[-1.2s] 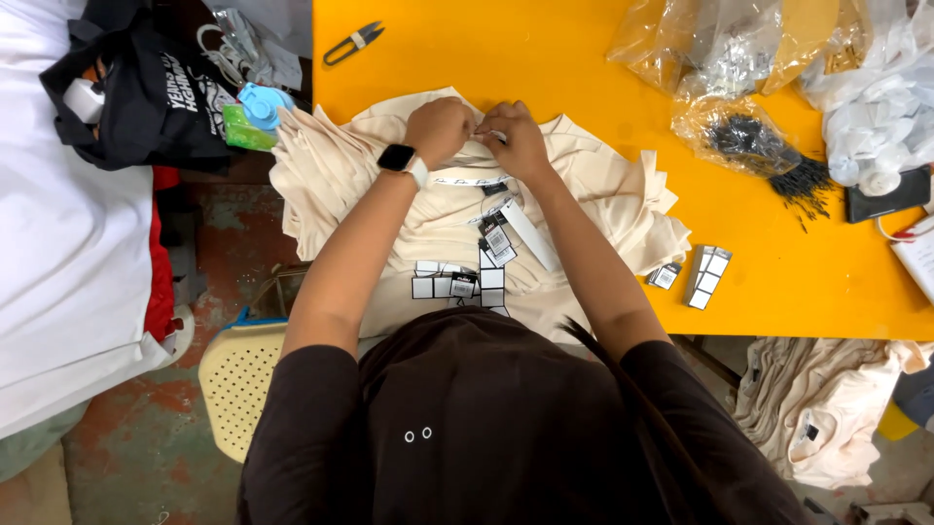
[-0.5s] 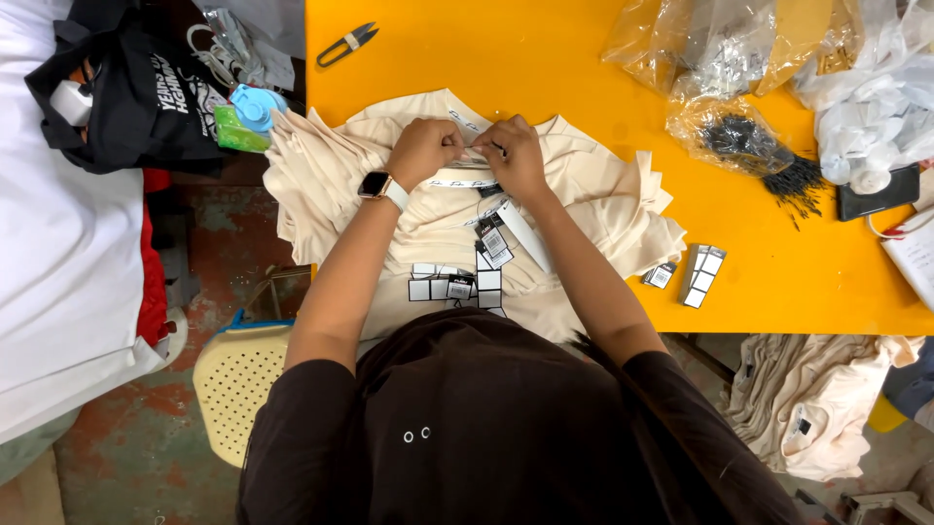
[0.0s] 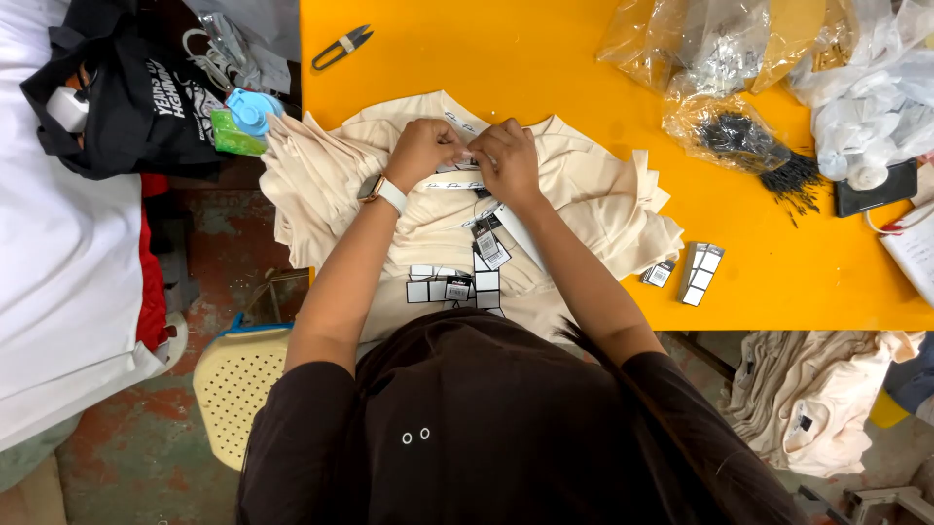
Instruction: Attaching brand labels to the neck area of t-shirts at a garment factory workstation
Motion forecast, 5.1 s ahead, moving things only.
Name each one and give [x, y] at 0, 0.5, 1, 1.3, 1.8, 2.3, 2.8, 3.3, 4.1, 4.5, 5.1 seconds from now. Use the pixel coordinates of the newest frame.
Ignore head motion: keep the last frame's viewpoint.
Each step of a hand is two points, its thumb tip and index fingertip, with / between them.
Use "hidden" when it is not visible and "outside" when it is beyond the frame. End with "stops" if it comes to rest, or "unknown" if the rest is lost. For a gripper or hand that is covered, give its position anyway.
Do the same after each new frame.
stack of cream t-shirts: [466, 222] [466, 222] [467, 246] [477, 252] [472, 223] [477, 219] [479, 234] stops
black-and-white grid hang tag: [457, 166] [462, 179] [443, 201] hidden hidden hidden hidden hidden hidden hidden hidden
left hand: [464, 153]/[461, 151] [473, 170]/[452, 170] [427, 186]/[426, 180] [395, 145]/[395, 124] [409, 154]/[428, 131] [439, 103]/[430, 91] [433, 123]/[436, 109] [412, 99]/[405, 96] [396, 247]/[395, 242] [411, 273]/[407, 264] [454, 202]/[448, 164]
right hand: [468, 148]/[471, 151] [529, 134]/[558, 96] [558, 247]/[547, 249] [659, 184]/[662, 181] [557, 148]/[555, 112] [544, 160]/[556, 125] [588, 156]/[567, 146] [606, 140]/[627, 125] [584, 259]/[588, 259] [520, 271]/[523, 254] [512, 209]/[531, 174]

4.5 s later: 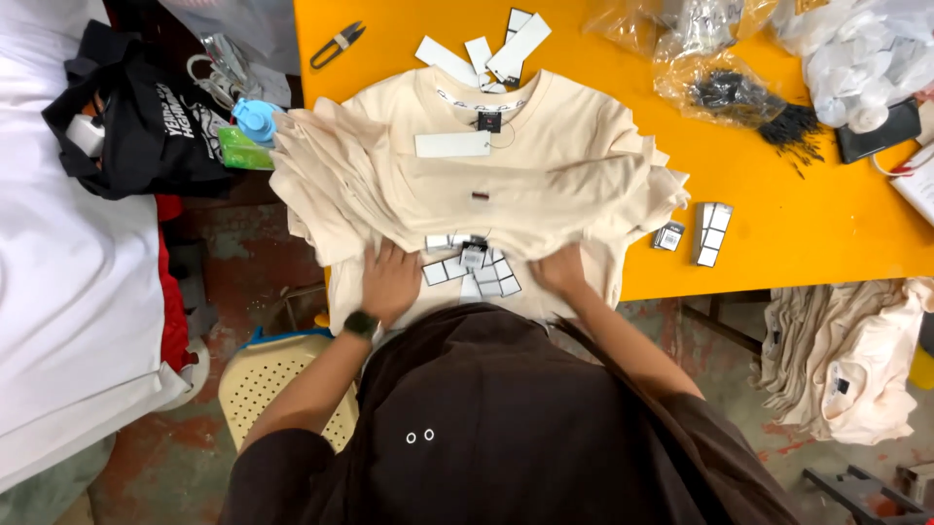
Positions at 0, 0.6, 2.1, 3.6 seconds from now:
left hand: [420, 260]/[416, 252] [456, 187]/[446, 149] [424, 141]/[425, 138] [440, 150]/[430, 102]
right hand: [529, 255]/[530, 238] [513, 190]/[528, 152] [552, 147]/[551, 136] [532, 146]/[546, 102]

